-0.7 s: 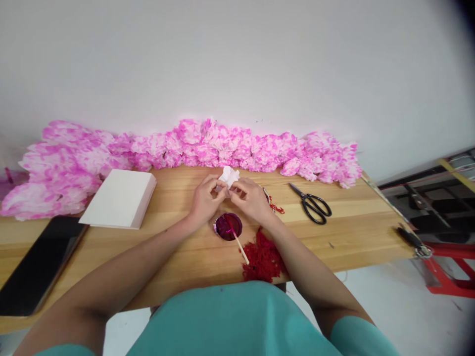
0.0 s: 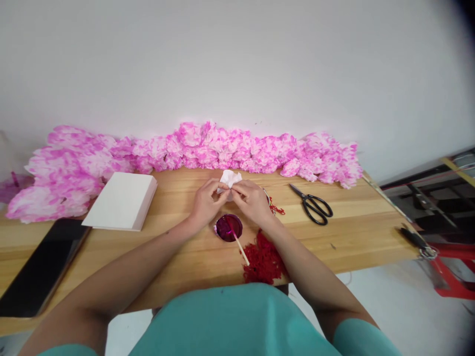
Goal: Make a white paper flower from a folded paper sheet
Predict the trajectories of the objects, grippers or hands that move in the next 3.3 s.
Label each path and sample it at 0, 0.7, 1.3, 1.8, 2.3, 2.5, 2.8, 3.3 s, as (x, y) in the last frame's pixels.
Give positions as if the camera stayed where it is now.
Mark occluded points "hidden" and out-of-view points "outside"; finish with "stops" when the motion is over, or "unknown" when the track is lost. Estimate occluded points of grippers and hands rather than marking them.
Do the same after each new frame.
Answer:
white paper flower: (231, 182) (229, 185) (231, 186) (232, 187) (231, 188) (230, 189) stops

